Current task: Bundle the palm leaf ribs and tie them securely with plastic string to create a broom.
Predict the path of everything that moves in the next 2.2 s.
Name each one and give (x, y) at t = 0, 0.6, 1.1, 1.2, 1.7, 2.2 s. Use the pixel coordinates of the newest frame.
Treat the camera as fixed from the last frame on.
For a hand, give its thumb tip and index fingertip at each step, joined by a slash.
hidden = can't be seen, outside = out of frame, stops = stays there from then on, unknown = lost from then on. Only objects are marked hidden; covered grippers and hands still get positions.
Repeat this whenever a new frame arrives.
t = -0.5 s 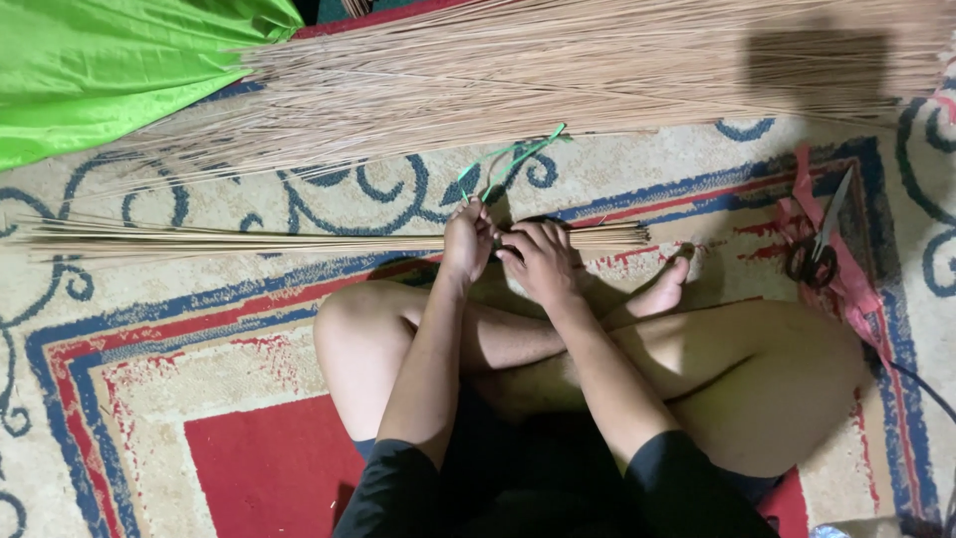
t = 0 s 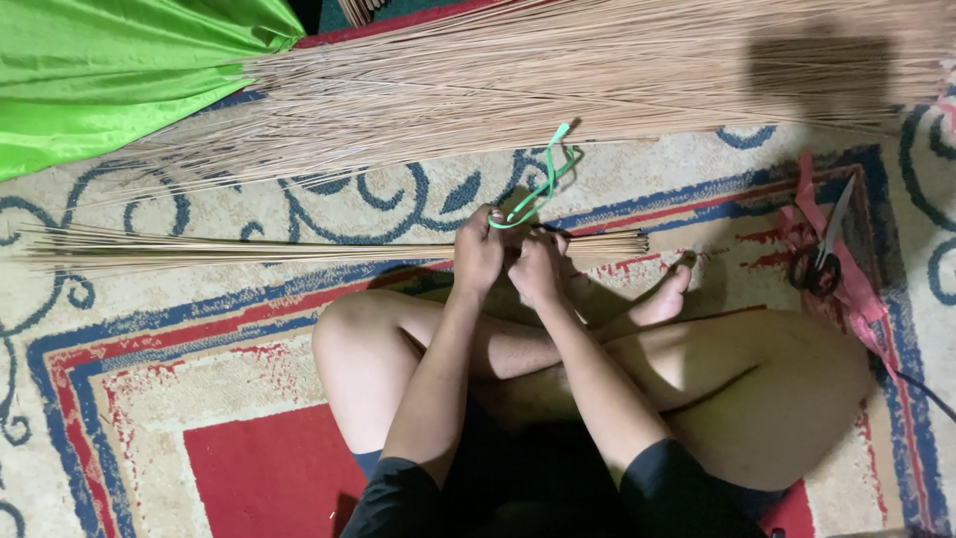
green plastic string: (538, 188) (487, 191) (494, 199) (506, 202) (504, 217) (502, 214)
left hand: (495, 211)/(504, 222) (481, 200)/(487, 222) (503, 211)/(510, 216) (510, 229)/(475, 175) (500, 236)/(504, 237) (491, 226)/(496, 230)
right hand: (520, 256)/(510, 251) (495, 242)/(501, 237) (496, 235)/(511, 240) (504, 238)/(516, 243) (508, 238)/(510, 237) (503, 238)/(504, 229)

